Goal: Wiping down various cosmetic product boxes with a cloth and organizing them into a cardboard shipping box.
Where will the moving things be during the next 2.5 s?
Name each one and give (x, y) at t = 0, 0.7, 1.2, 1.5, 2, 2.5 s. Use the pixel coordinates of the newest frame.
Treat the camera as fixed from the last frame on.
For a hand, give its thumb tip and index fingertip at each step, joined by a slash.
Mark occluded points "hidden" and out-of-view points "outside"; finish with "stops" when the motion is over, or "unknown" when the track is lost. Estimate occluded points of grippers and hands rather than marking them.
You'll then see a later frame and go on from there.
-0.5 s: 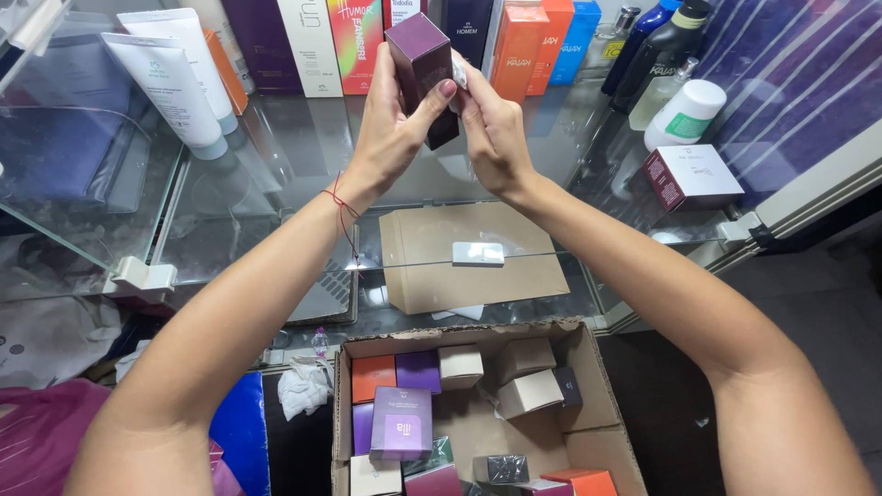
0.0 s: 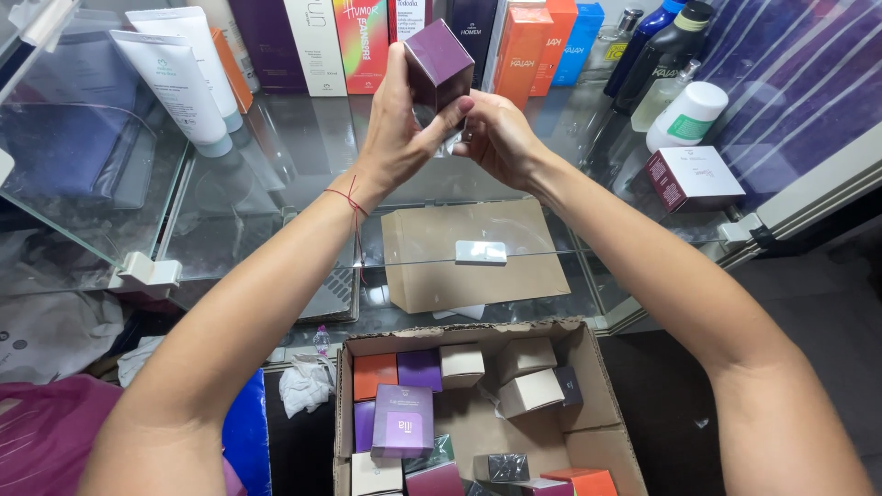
dark purple cosmetic box: (438, 72) (390, 46) (424, 71) (469, 64) (534, 100) (525, 87)
white wiping cloth: (452, 141) (432, 142) (435, 179) stops
left hand: (472, 101)/(429, 68) (425, 57)/(378, 33) (466, 98)/(412, 28) (437, 88)/(402, 14) (432, 80)/(417, 26) (444, 86)/(436, 45)
right hand: (466, 128)/(459, 118) (444, 119)/(425, 120) (428, 134)/(440, 74) (455, 103)/(481, 60) (531, 116)/(544, 81) (517, 119)/(536, 79)

